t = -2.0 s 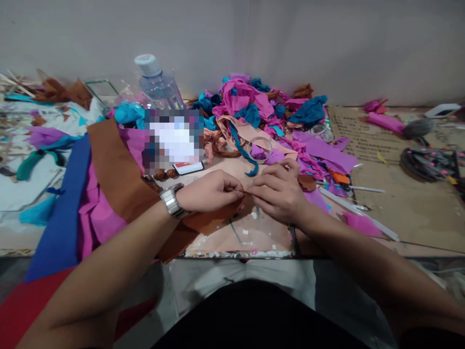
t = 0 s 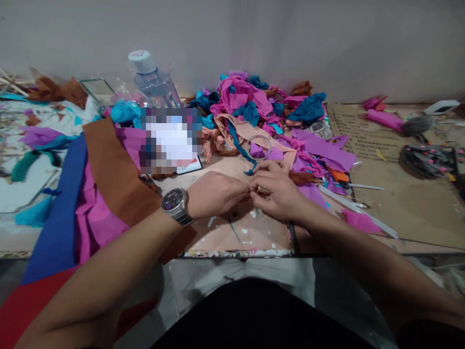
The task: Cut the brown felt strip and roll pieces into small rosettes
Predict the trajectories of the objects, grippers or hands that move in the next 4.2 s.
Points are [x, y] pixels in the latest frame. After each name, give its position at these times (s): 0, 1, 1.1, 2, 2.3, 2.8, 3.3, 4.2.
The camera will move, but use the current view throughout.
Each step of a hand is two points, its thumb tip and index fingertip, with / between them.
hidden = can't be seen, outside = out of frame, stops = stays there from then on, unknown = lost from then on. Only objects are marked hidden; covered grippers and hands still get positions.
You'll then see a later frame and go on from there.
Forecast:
right hand: [253, 193]/[254, 196] [250, 194]/[252, 196] [250, 194]/[252, 196] [253, 191]/[254, 194] [257, 188]/[258, 189] [254, 186]/[254, 189] [249, 192]/[248, 192] [253, 192]/[245, 191]

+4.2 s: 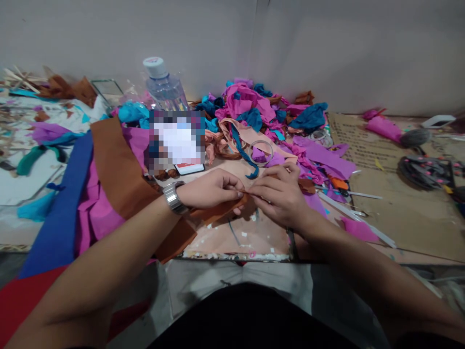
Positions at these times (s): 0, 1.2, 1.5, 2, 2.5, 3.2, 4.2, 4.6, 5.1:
left hand: [248, 196]/[243, 204] [249, 195]/[240, 205] [250, 195]/[240, 205] [252, 195]/[242, 204] [250, 196]/[247, 199] [250, 193]/[250, 195] [247, 192]/[248, 197] [245, 193]/[241, 201] [243, 199]/[238, 202]

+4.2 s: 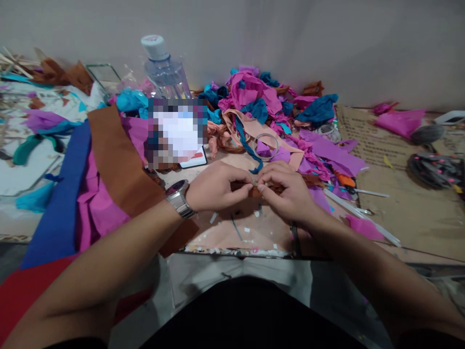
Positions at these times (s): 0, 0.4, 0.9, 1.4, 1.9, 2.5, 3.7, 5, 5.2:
small brown felt strip: [255, 192] [253, 193] [252, 189] [249, 189] [252, 195] [256, 165] [249, 195] [249, 194] [252, 192]
left hand: [252, 187]/[252, 193] [250, 188]/[245, 196] [247, 195]/[242, 197] [230, 182]/[239, 190] [247, 190]/[246, 193] [234, 143]/[232, 150] [253, 193]/[247, 200] [255, 190]/[246, 198] [256, 189]/[249, 196]
right hand: [260, 186]/[260, 190] [258, 188]/[258, 189] [258, 185]/[259, 188] [258, 186]/[260, 191] [258, 187]/[261, 191] [284, 165]/[285, 171] [257, 189]/[253, 189] stops

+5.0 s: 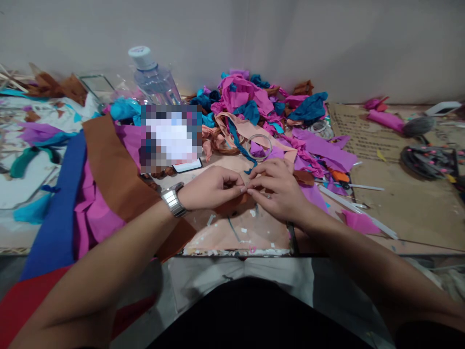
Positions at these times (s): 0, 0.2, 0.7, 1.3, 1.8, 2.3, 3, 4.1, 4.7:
left hand: [249, 190]/[241, 198] [249, 189]/[244, 196] [248, 193]/[248, 193] [247, 191]/[250, 191] [249, 192]/[249, 192] [249, 191]/[249, 191] [247, 187]/[248, 190] [248, 201]/[236, 203] [249, 194]/[238, 203]

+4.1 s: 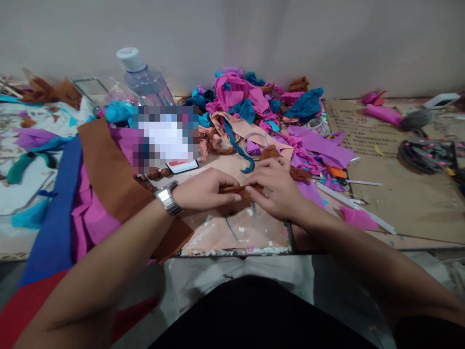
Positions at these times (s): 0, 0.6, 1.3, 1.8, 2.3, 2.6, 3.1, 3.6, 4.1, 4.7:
small brown felt strip: [241, 191] [241, 196] [236, 199] [235, 199] [235, 201] [236, 200] [241, 196] [244, 191] stops
left hand: [243, 200]/[233, 202] [244, 193]/[234, 202] [242, 194]/[242, 197] [243, 187]/[239, 197] [242, 191]/[238, 198] [243, 189]/[236, 198] [242, 189]/[240, 194] [243, 189]/[243, 189] [243, 192]/[244, 191] [244, 187]/[245, 189]

